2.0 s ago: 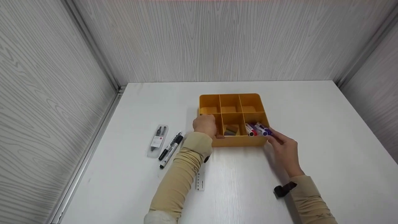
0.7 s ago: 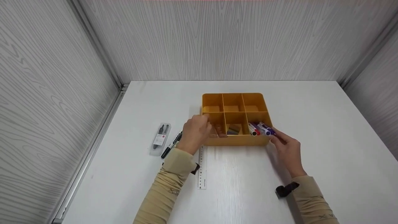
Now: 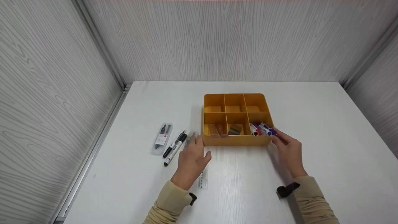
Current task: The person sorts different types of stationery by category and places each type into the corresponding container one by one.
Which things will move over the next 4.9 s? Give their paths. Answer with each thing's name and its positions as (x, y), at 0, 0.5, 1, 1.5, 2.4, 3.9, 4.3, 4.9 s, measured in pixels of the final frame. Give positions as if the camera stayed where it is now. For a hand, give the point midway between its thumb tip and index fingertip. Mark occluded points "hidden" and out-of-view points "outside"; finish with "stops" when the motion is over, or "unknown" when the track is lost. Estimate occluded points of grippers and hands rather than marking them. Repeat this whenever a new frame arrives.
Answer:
clear plastic ruler: (204, 177) (204, 177) (202, 160) (203, 161) (207, 162) (212, 130) stops
left hand: (204, 145) (202, 163) (197, 166) (195, 170) (197, 172) (201, 137) (202, 133) (207, 130)

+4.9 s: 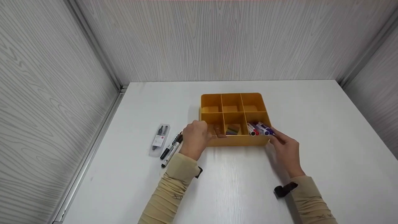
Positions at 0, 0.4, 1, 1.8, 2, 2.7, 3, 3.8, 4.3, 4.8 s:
clear case with green compass: (188, 146) (188, 146) (188, 146) (188, 146) (188, 146) (188, 146) (189, 144) (188, 141) (189, 128) (201, 114)
left hand: (204, 131) (206, 129) (207, 128) (192, 125) (187, 130) (187, 148) (187, 149) (186, 144) (187, 131) (197, 118)

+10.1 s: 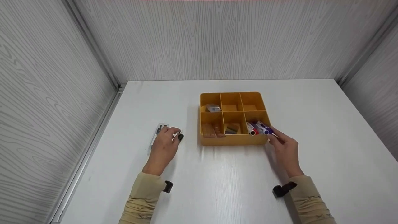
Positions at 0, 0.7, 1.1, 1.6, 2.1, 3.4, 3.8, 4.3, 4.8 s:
thick white marker with black cap: (180, 138) (180, 138) (180, 138) (178, 145) (178, 145) (195, 126) (211, 120) (233, 120) (249, 122)
left hand: (177, 132) (169, 147) (169, 147) (170, 148) (171, 149) (193, 129) (209, 126) (231, 127) (246, 130)

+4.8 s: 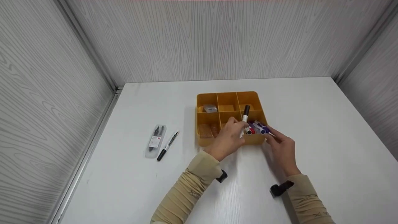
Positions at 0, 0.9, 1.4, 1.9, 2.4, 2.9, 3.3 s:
thick white marker with black cap: (244, 121) (248, 121) (250, 123) stops
left hand: (243, 129) (251, 126) (255, 124) (254, 123) (250, 122) (239, 118) (219, 117)

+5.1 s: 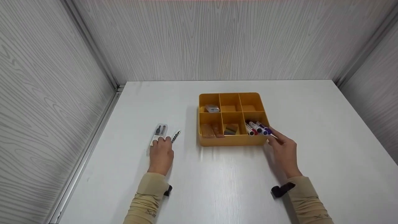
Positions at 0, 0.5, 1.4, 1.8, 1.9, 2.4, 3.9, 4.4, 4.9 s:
thin black and white marker: (175, 138) (175, 138) (175, 130) (178, 125) (179, 122) (191, 116) (243, 122) (248, 121) (250, 124)
left hand: (166, 141) (168, 142) (167, 133) (172, 129) (174, 127) (190, 119) (241, 126) (245, 126) (252, 126)

